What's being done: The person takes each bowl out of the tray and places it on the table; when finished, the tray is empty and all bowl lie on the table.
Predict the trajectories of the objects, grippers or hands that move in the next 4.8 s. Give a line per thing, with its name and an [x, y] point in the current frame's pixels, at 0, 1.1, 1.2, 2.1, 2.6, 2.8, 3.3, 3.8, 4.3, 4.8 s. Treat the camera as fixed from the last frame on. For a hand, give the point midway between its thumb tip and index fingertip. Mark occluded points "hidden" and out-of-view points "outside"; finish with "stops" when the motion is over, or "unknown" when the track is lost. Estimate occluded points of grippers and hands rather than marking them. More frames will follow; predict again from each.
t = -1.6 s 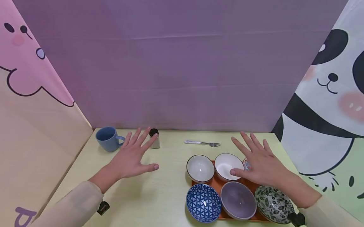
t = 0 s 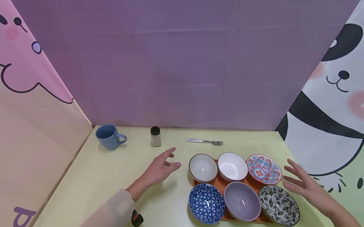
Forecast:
off-white bowl with brown rim: [203, 168] [203, 168] [203, 168] [204, 168] [203, 167] [202, 166] [193, 163] [179, 160] [171, 162] [168, 161]
white bowl with dark rim: [233, 166] [233, 166] [233, 166] [233, 167] [231, 167] [231, 167] [229, 167] [228, 167] [224, 167] [220, 166]
red and blue floral bowl: [264, 170] [264, 170] [264, 170] [267, 169] [264, 169] [263, 169] [263, 169] [261, 169] [256, 170] [253, 169]
left hand: [185, 154] [200, 160] [200, 161] [200, 160] [199, 158] [199, 158] [190, 156] [176, 154] [169, 157] [166, 157]
right hand: [288, 167] [285, 174] [285, 175] [285, 175] [284, 176] [284, 175] [283, 174] [279, 175] [278, 177] [276, 178]

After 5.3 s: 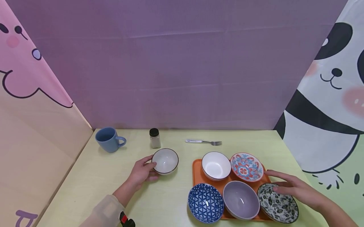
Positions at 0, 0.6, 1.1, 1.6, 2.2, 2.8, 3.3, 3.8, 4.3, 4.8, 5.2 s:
white bowl with dark rim: [216, 166] [214, 166] [213, 166] [213, 166] [213, 166] [214, 166] [213, 166] [213, 166] [213, 160] [196, 149] [171, 146]
left hand: [164, 158] [163, 158] [160, 149] [190, 143] [208, 155] [210, 159] [210, 159] [208, 158] [207, 151] [191, 143] [166, 141]
right hand: [272, 176] [269, 175] [270, 167] [269, 165] [269, 167] stops

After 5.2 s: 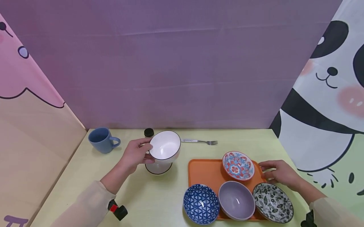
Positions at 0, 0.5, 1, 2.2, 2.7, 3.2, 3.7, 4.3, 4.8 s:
white bowl with dark rim: [165, 147] [138, 153] [121, 158] [124, 166] stops
left hand: [161, 141] [135, 148] [120, 154] [123, 161] [123, 161] [122, 159] [134, 139] [191, 144] [218, 153]

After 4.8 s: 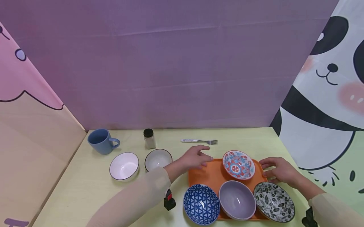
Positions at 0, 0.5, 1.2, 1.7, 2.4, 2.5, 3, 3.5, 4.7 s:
red and blue floral bowl: [238, 165] [238, 165] [238, 165] [238, 165] [240, 166] [240, 167] [236, 167] [231, 159] [197, 149]
left hand: [218, 152] [228, 154] [233, 159] [233, 159] [234, 158] [233, 158] [230, 157] [225, 151] [191, 143]

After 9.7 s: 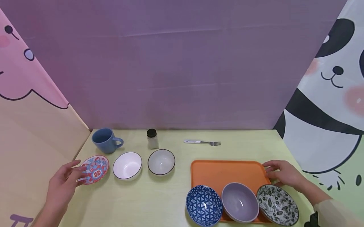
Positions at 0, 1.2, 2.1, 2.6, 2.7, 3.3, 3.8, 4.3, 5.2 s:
blue geometric patterned bowl: [204, 206] [204, 206] [204, 206] [205, 205] [205, 205] [205, 206] [205, 205] [201, 200] [174, 198]
left hand: [94, 163] [179, 188] [198, 195] [200, 195] [200, 195] [199, 193] [199, 191] [194, 186] [169, 187]

